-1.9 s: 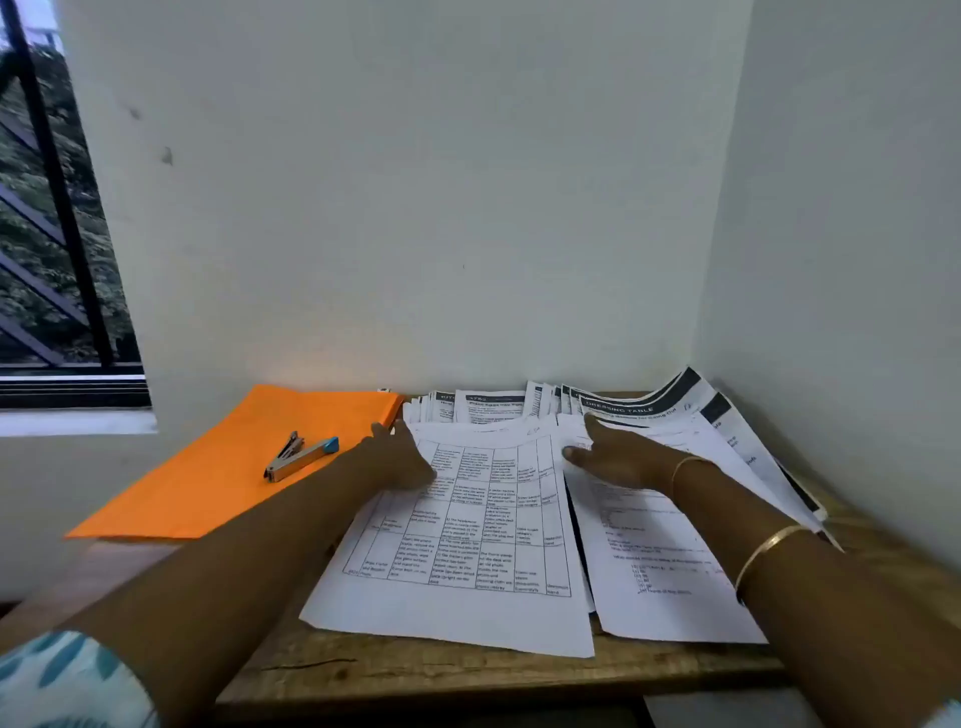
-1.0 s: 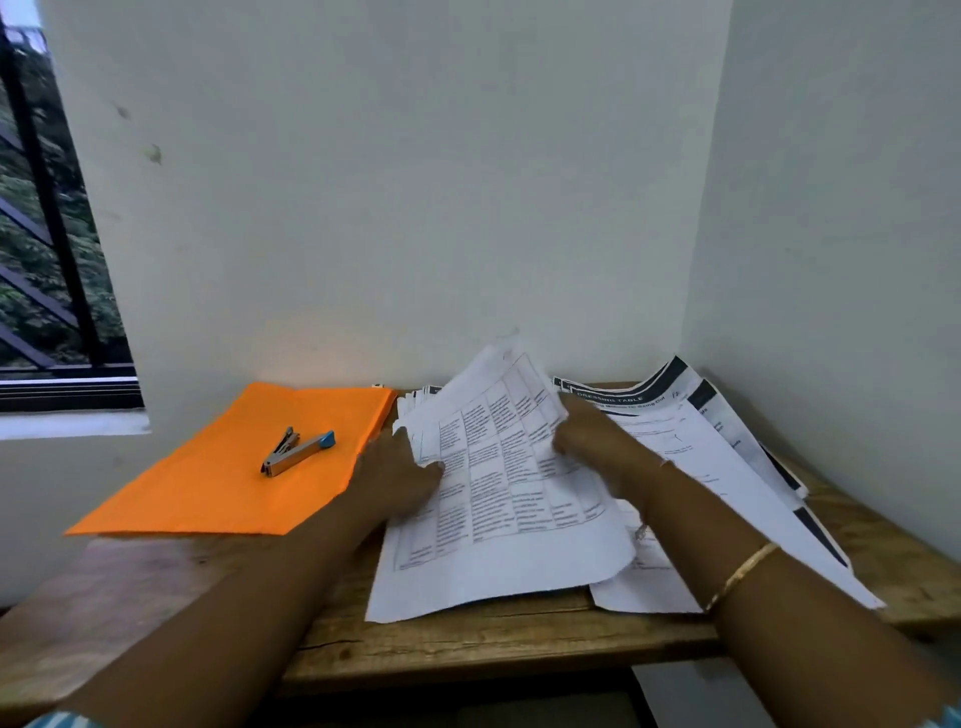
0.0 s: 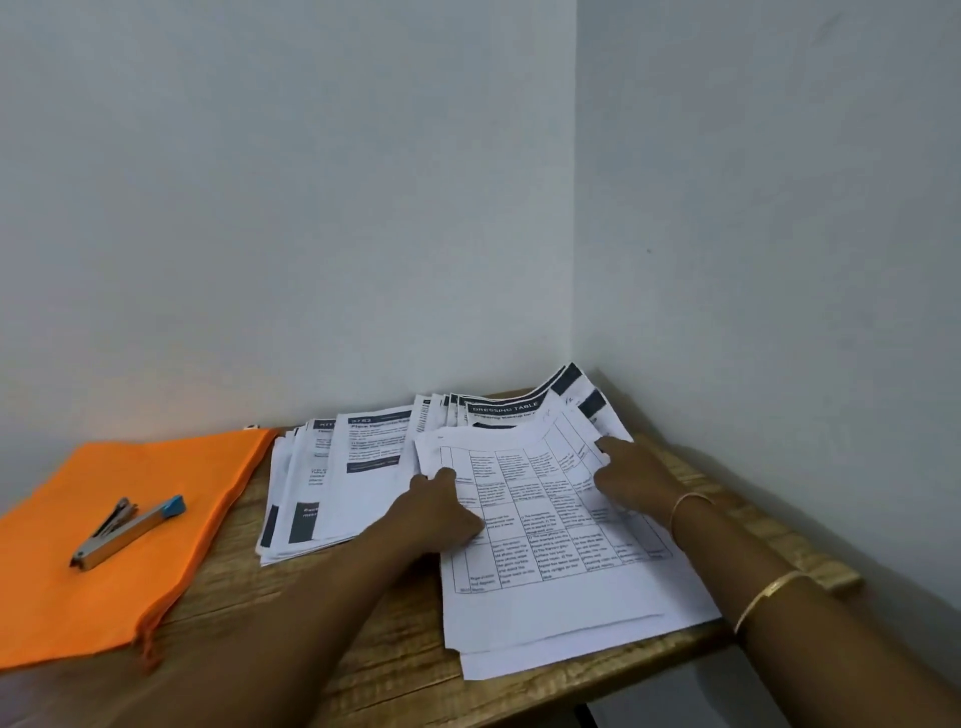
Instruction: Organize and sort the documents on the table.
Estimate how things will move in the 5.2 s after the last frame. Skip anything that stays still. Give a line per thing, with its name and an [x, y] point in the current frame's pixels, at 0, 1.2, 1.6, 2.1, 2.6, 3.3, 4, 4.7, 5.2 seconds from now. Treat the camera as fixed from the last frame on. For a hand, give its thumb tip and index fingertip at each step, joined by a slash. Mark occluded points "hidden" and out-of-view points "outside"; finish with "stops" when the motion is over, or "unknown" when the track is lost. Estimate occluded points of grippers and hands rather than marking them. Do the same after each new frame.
stapled sheets with printed table: [544, 525] [548, 483] [538, 474] [535, 443] [514, 399] [527, 324] [509, 345] [518, 434] [500, 455]
stack of printed papers: [568, 540] [547, 485] [532, 469] [525, 431] [505, 390] [514, 266] [495, 323] [509, 427] [493, 444]
left hand: [481, 515]/[453, 470] [506, 492]/[491, 470] [502, 486]/[464, 447] [479, 454]/[454, 405] [457, 417]/[437, 401] [451, 346]/[436, 320] [437, 373]/[428, 347] [446, 441]/[427, 421] [443, 438]/[412, 432]
right hand: [605, 474]/[590, 457] [593, 450]/[591, 430] [586, 434]/[584, 434] [594, 403]/[590, 406] [576, 385]/[574, 375] [600, 321]/[602, 306] [575, 352]/[572, 336] [584, 415]/[574, 417] [553, 437]/[550, 435]

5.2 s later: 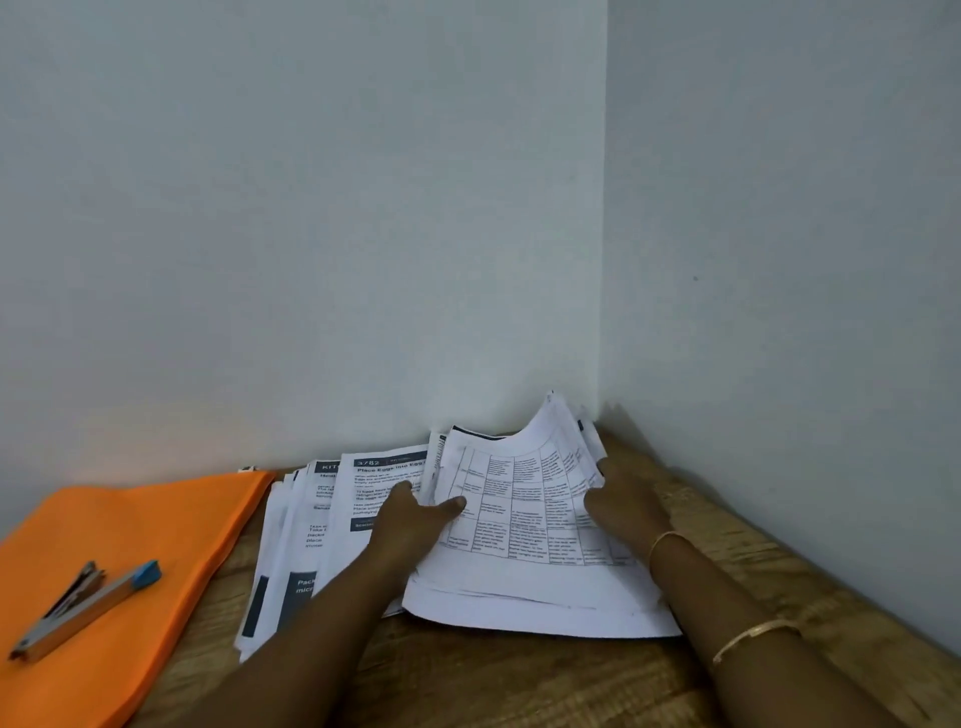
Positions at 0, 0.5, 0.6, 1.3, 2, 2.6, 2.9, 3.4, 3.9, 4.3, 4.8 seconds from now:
stapled sheets with printed table: [526, 513] [516, 469] [513, 455] [528, 394] [514, 386] [515, 395] [510, 396] [516, 394] [510, 396] [438, 397] [410, 523]
stack of printed papers: [529, 522] [519, 484] [516, 470] [531, 382] [514, 383] [515, 395] [513, 396] [516, 394] [510, 396] [438, 397] [411, 530]
left hand: [460, 495]/[424, 484] [447, 499]/[438, 466] [446, 485]/[434, 452] [454, 413]/[429, 383] [456, 411]/[438, 392] [454, 439]/[435, 415] [455, 438]/[444, 421] [463, 446]/[448, 427] [458, 456]/[443, 433] [384, 443]/[358, 432] [363, 535]/[303, 518]
right hand: [587, 493]/[582, 489] [583, 477]/[582, 447] [584, 458]/[585, 444] [597, 396]/[601, 372] [580, 411]/[575, 393] [604, 414]/[595, 397] [589, 418]/[580, 394] [580, 399]/[618, 361] [575, 420]/[572, 402] [526, 405]/[517, 403] [480, 502]/[476, 502]

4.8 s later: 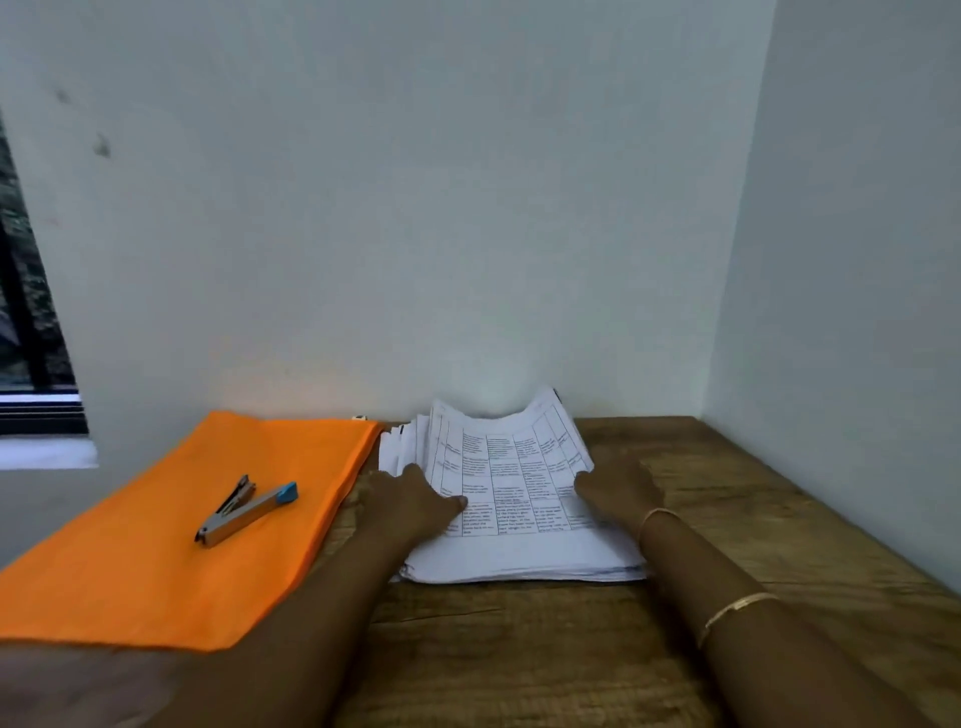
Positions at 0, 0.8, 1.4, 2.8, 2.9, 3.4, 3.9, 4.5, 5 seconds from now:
stapled sheets with printed table: [510, 488] [530, 448] [519, 369] [437, 374] [431, 381] [490, 412] [513, 391] [515, 411] [524, 424]
stack of printed papers: [510, 495] [534, 447] [538, 358] [435, 378] [430, 382] [493, 415] [519, 389] [521, 410] [528, 432]
pile of papers with dark headers: [402, 450] [452, 344] hidden hidden hidden hidden hidden hidden hidden
left hand: [468, 492]/[411, 467] [463, 441]/[451, 418] [459, 399]/[421, 357] [421, 427]/[409, 422] [427, 435]/[416, 430] [392, 427]/[383, 415] [410, 442]/[391, 408] [400, 443]/[384, 429] [454, 443]/[450, 446]
right hand: [582, 479]/[575, 479] [589, 458]/[574, 449] [607, 373]/[625, 345] [565, 420]/[549, 421] [530, 423]/[508, 426] [578, 440]/[565, 422] [615, 398]/[612, 378] [612, 422]/[609, 411] [607, 442]/[602, 440]

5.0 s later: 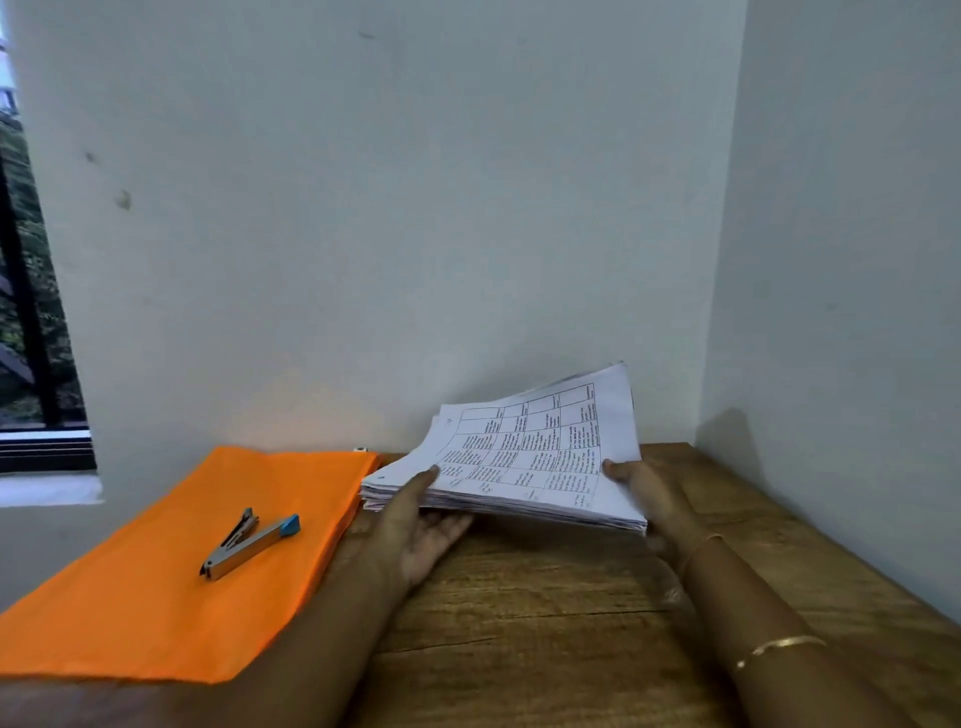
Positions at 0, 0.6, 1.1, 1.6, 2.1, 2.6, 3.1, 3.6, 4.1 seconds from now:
stapled sheets with printed table: [518, 453] [467, 502] [445, 530] [447, 531] [515, 509] [537, 510] [641, 507] [647, 514] [647, 514]
stack of printed papers: [518, 462] [467, 509] [444, 539] [437, 541] stops
left hand: [452, 474]/[448, 477] [421, 518]/[418, 485] [377, 527]/[370, 511] [414, 519]/[399, 512] [420, 526]/[403, 501] [434, 532]/[436, 504] [433, 534]/[436, 506] [433, 535]/[436, 507] [464, 546]/[434, 507]
right hand: [600, 469]/[596, 468] [585, 457]/[596, 464] [503, 528]/[502, 510] [532, 526]/[536, 532] [596, 508]/[599, 508] [456, 550]/[472, 493] [553, 513]/[556, 519] [489, 540]/[503, 485] [466, 545]/[485, 495]

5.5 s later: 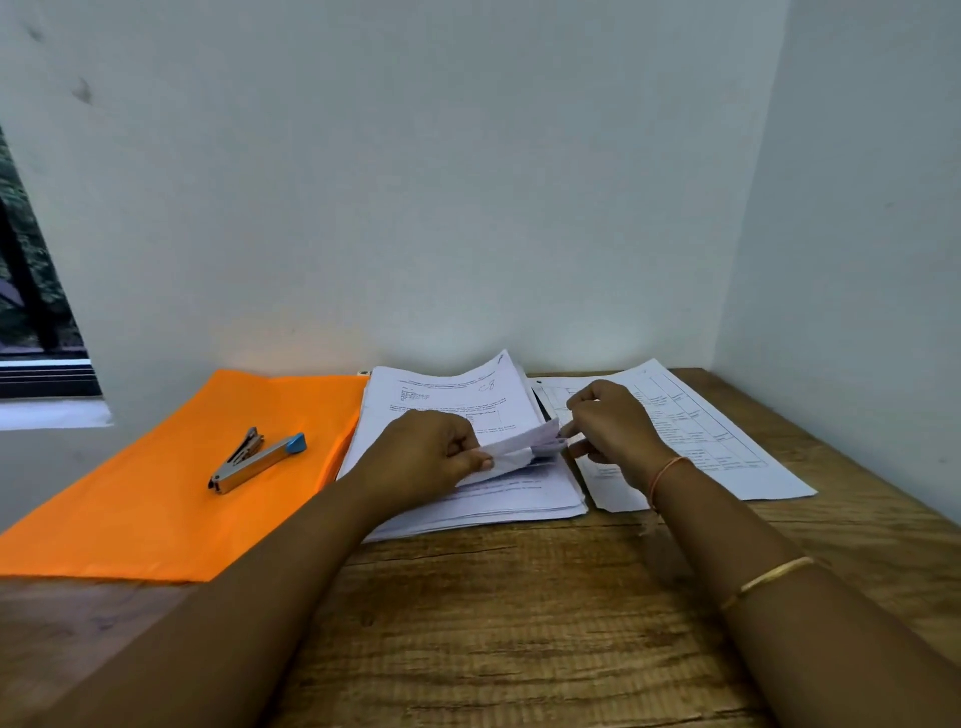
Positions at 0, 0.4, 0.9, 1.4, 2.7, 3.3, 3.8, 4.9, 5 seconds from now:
question paper with small data table: [451, 428] [454, 426] [453, 422] [579, 424] [636, 422] [639, 424] [647, 430] hidden hidden
printed question paper: hidden hidden hidden [438, 427] [453, 421] [457, 425] [455, 417] [577, 416] [608, 422]
left hand: [494, 455]/[472, 467] [494, 451]/[437, 453] [502, 471]/[515, 454] [484, 468]/[494, 441] [513, 483]/[509, 462] [521, 504]/[508, 464] [514, 478]/[518, 472] [497, 472]/[503, 420] [509, 479]/[508, 436]
right hand: [583, 414]/[565, 412] [568, 413]/[567, 427] [561, 436]/[545, 438] [669, 426]/[672, 424] [634, 422]/[668, 407] [637, 437]/[700, 419] [651, 436]/[696, 417] [679, 416]/[682, 394] [689, 426]/[701, 398]

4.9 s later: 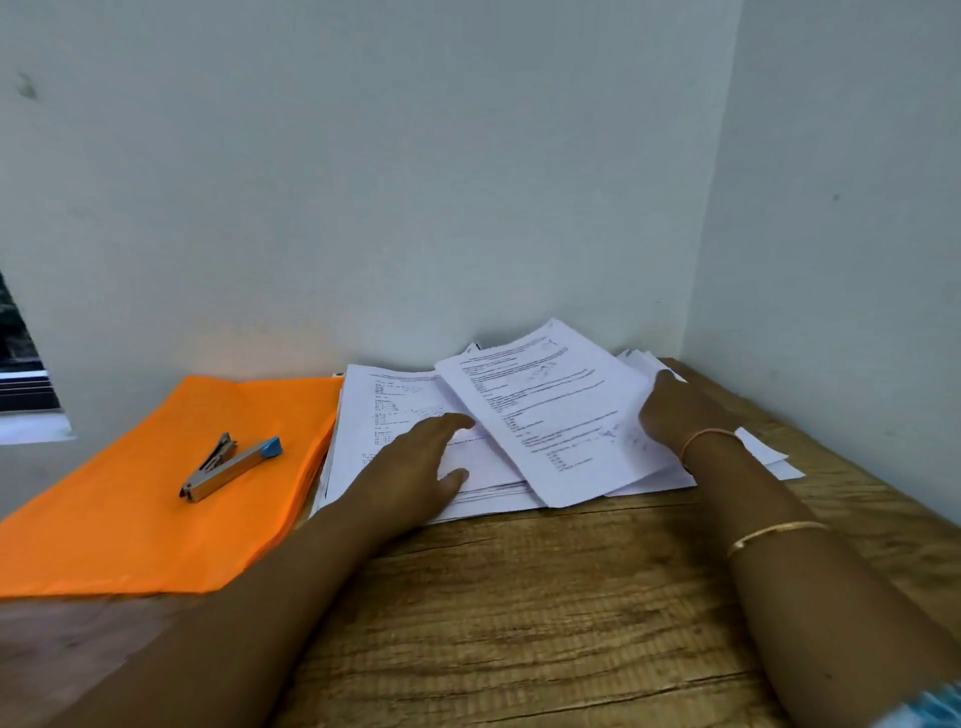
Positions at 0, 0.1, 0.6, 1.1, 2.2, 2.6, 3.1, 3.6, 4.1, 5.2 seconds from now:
printed question paper: [553, 408] [583, 412] [621, 418] [609, 415] hidden hidden hidden hidden hidden hidden
question paper with handwritten notes: [402, 413] [402, 413] [402, 413] [432, 408] [561, 415] [592, 419] [628, 413] [660, 414] [660, 414] hidden
printed sheet with lines and paragraph: hidden hidden hidden hidden [425, 419] [425, 419] [425, 419] [434, 413] [436, 408] [609, 410]
left hand: [475, 466]/[480, 414] [487, 472]/[485, 430] [493, 486]/[482, 450] [469, 434]/[469, 439] [458, 451]/[463, 435] [478, 462]/[460, 439] [483, 473]/[460, 440] [491, 473]/[473, 450] [487, 469]/[473, 473] [444, 447]/[414, 420]
right hand: [650, 404]/[652, 383] [660, 413]/[671, 386] [685, 430]/[709, 408] [654, 403]/[663, 376] [656, 400]/[646, 372] [617, 409]/[651, 388] [644, 427]/[690, 409] [557, 383]/[565, 389] [520, 392]/[541, 434] [641, 400]/[683, 377]

